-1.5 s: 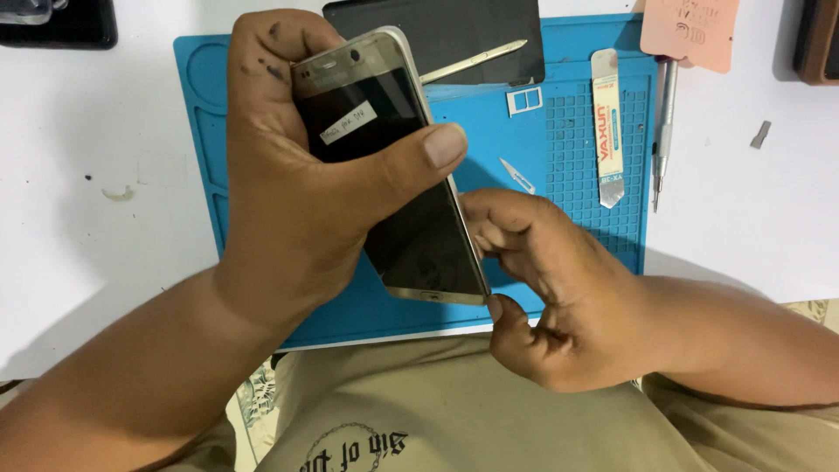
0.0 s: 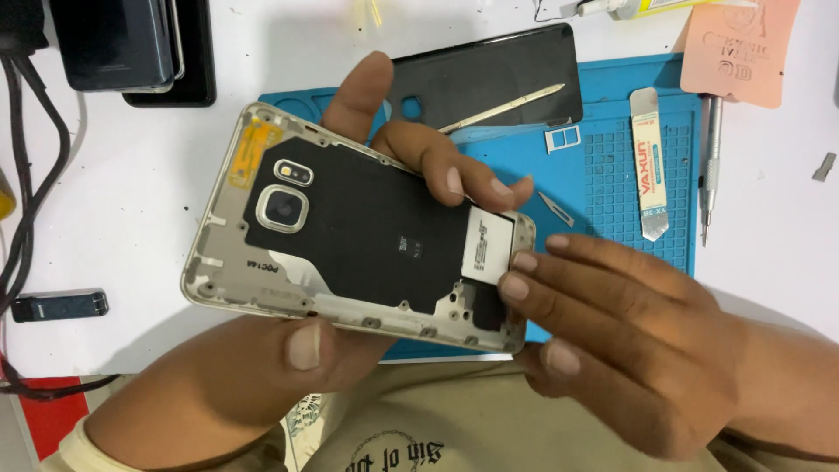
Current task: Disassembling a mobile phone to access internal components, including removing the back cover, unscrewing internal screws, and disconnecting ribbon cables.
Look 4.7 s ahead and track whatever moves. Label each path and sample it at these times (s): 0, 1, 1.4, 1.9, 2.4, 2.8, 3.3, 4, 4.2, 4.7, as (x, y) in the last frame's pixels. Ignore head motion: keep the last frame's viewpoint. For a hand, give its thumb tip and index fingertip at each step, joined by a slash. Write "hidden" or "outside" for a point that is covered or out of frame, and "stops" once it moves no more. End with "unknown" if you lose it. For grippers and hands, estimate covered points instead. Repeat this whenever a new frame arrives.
phone body with screen, board and battery: (488, 246) (481, 291) (479, 279) (407, 317) (415, 282) (423, 266) (441, 253) (461, 265) (466, 272) (480, 285)
silver phone midframe: (361, 233) (435, 228) (423, 226) (434, 250) (434, 236) (465, 231) (527, 216) (607, 214) (642, 218) (708, 228)
left hand: (321, 326)/(419, 97) (365, 183)/(521, 214) (326, 159)/(420, 61) (320, 188)/(452, 131) (256, 178)/(431, 90) (306, 144)/(454, 83) (333, 147)/(493, 105) (389, 146)/(541, 265) (401, 150)/(552, 259) (434, 177)/(560, 168)
right hand: (526, 369)/(549, 349) (522, 316)/(497, 306) (516, 323)/(500, 307) (505, 348)/(504, 315) (517, 358)/(507, 319) (557, 359)/(542, 319) (668, 337)/(670, 293) (792, 327)/(788, 272) (829, 290)/(823, 256) outside

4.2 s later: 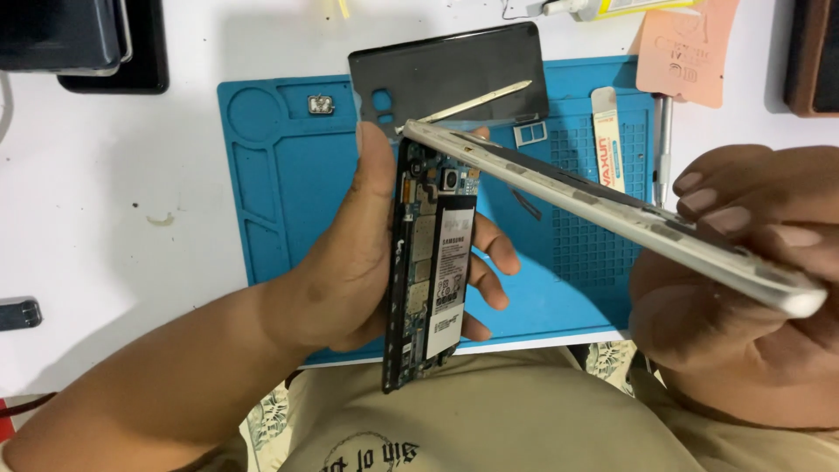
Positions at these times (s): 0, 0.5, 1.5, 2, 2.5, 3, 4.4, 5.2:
phone body with screen, board and battery: (430, 260) (444, 274) (455, 301) (431, 254) (406, 232) (447, 252) (462, 264) (328, 199)
silver phone midframe: (596, 207) (654, 211) (664, 282) (646, 280) (532, 164) (555, 205) (593, 220) (690, 110)
left hand: (361, 135)/(514, 245) (395, 161)/(519, 158) (519, 264)/(535, 187) (481, 277)/(524, 150) (437, 277)/(362, 36) (465, 293)/(427, 88) (476, 314)/(456, 113) (382, 287)/outside
right hand: (757, 269)/(752, 237) outside/(789, 214) (689, 340)/(764, 253) (737, 297)/(767, 216) (569, 243)/(598, 134) (498, 236)/(497, 136) (565, 189)/(573, 124) (582, 215)/(590, 94)

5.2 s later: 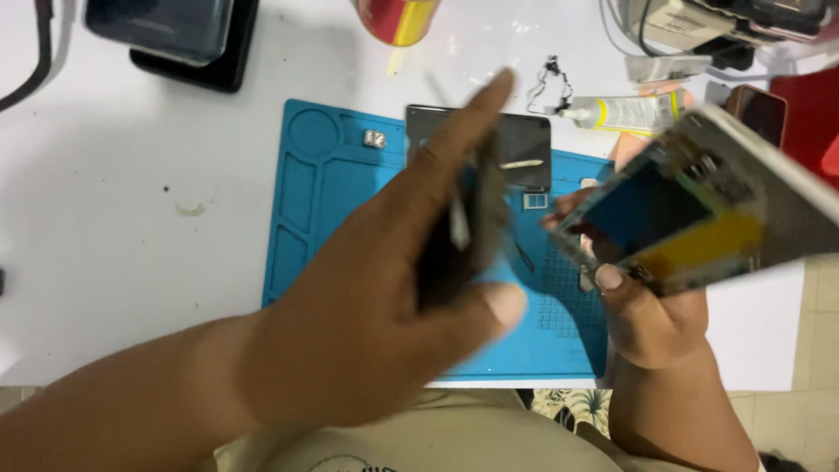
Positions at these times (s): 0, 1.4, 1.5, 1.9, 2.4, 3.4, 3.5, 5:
phone body with screen, board and battery: (469, 216) (418, 183) (424, 184) (434, 200) (451, 221) (403, 180) (404, 180) hidden
silver phone midframe: (688, 207) (613, 206) (616, 203) (583, 201) (625, 234) (481, 284) (480, 284) (447, 288)
silver stylus pen: (520, 164) (520, 164) (520, 164) (520, 164) (520, 164) (520, 164) (520, 164) (461, 190)
left hand: (509, 293)/(505, 76) (352, 70)/(467, 107) (356, 68)/(479, 111) (374, 81)/(491, 129) (408, 117)/(500, 153) (289, 72)/(458, 108) (293, 70)/(453, 111) unknown
right hand: (605, 270)/(610, 182) (599, 278)/(559, 268) (599, 272)/(562, 266) (568, 270)/(555, 214) (621, 246)/(606, 222) (494, 314)/(511, 236) (495, 310)/(513, 235) (492, 184)/(499, 181)

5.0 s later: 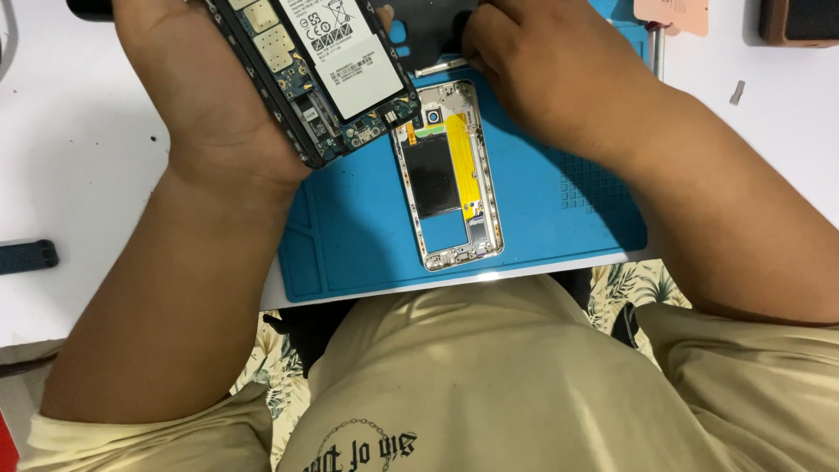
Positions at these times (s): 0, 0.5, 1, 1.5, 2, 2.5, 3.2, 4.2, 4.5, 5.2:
phone body with screen, board and battery: hidden (309, 35) (309, 39) (342, 34) (438, 113) (466, 148) (469, 134) (475, 141) (476, 133) (465, 114)
silver stylus pen: (443, 66) (444, 72) (465, 164) (478, 173) hidden hidden hidden hidden hidden hidden
right hand: (480, 52)/(487, 44) (473, 58)/(480, 45) (487, 160)/(473, 171) (473, 265)/(472, 241) (525, 221)/(515, 176) (502, 100)/(478, 58) (527, 69)/(503, 40) (494, 94)/(508, 92) (504, 92)/(521, 88) (498, 80)/(490, 34)

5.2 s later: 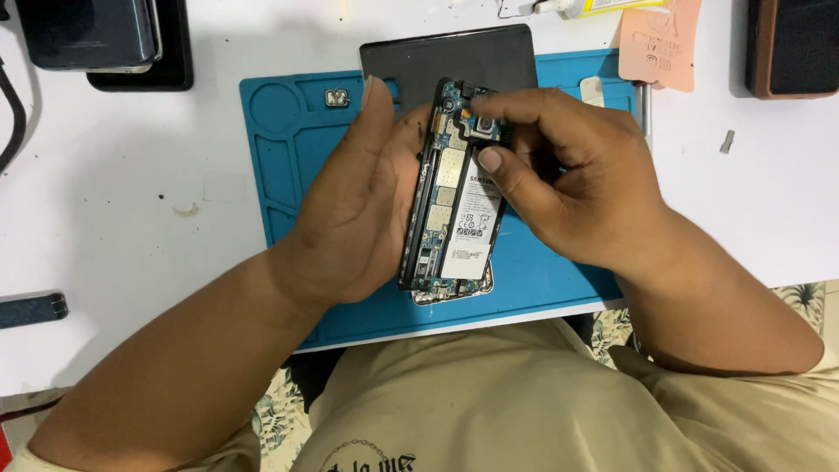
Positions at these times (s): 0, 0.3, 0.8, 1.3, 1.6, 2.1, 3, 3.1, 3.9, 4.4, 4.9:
phone body with screen, board and battery: (454, 191) (457, 190) (465, 188) (464, 198) (467, 199) (464, 207) (462, 206) (457, 203) (470, 193) stops
flat metal Yaxun pry tool: (593, 92) (593, 92) (593, 92) (593, 92) (593, 92) (593, 92) (593, 92) (593, 92) (618, 102) (695, 10) (660, 37)
left hand: (377, 92)/(506, 111) (384, 93)/(501, 125) (371, 95)/(505, 107) (396, 102)/(525, 118) (400, 105)/(522, 117) (401, 102)/(524, 112) (448, 134)/(494, 152) (450, 134)/(479, 147) (428, 121)/(482, 131) (427, 122)/(484, 127) (431, 132)/(477, 135)
right hand: (489, 147)/(480, 107) (488, 152)/(485, 115) (483, 168)/(480, 175) (502, 184)/(480, 130) (538, 166)/(501, 120) (510, 188)/(478, 139) (719, 50)/(696, 74) (685, 58)/(690, 66) (604, 108)/(637, 136) (661, 45)/(648, 34) (595, 84)/(626, 58)

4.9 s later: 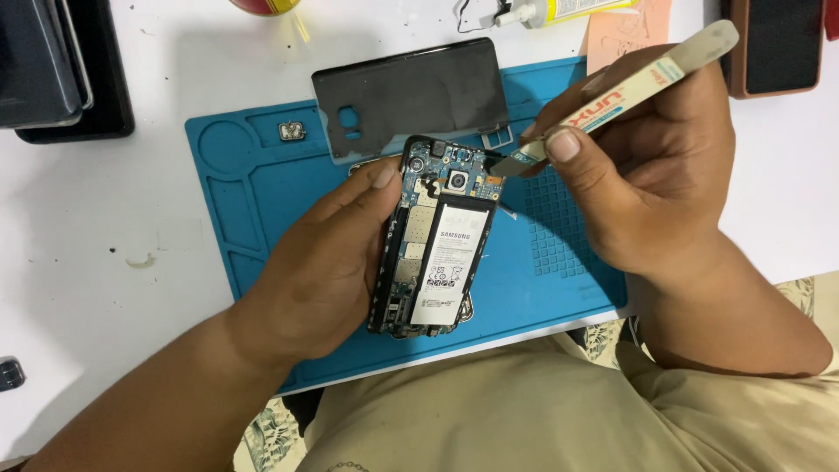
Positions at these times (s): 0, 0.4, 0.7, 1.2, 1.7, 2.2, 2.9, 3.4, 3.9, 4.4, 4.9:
phone body with screen, board and battery: (434, 236) (434, 237) (433, 237) (433, 238) (439, 255) (445, 255) (444, 300) (439, 315) (445, 327) (441, 287) (444, 272)
flat metal Yaxun pry tool: (613, 100) (609, 127) (605, 142) (609, 128) (577, 107) (633, 105) (525, 143) (484, 161) (476, 181) (593, 134) (609, 147)
left hand: (390, 177)/(441, 172) (390, 178)/(443, 167) (389, 175)/(443, 165) (388, 178)/(438, 167) (403, 184)/(451, 171) (411, 193)/(461, 186) (444, 221)/(487, 256) (446, 230)/(454, 291) (457, 248)/(451, 308) (432, 219)/(469, 222) (427, 219)/(441, 190)
right hand: (555, 128)/(588, 97) (549, 144)/(597, 108) (543, 153)/(592, 116) (543, 143)/(579, 115) (548, 131)/(551, 108) (579, 129)/(609, 88) (503, 183)/(490, 140) (479, 191)/(458, 155) (474, 208)/(445, 195) (604, 117)/(619, 86) (558, 150)/(578, 130)

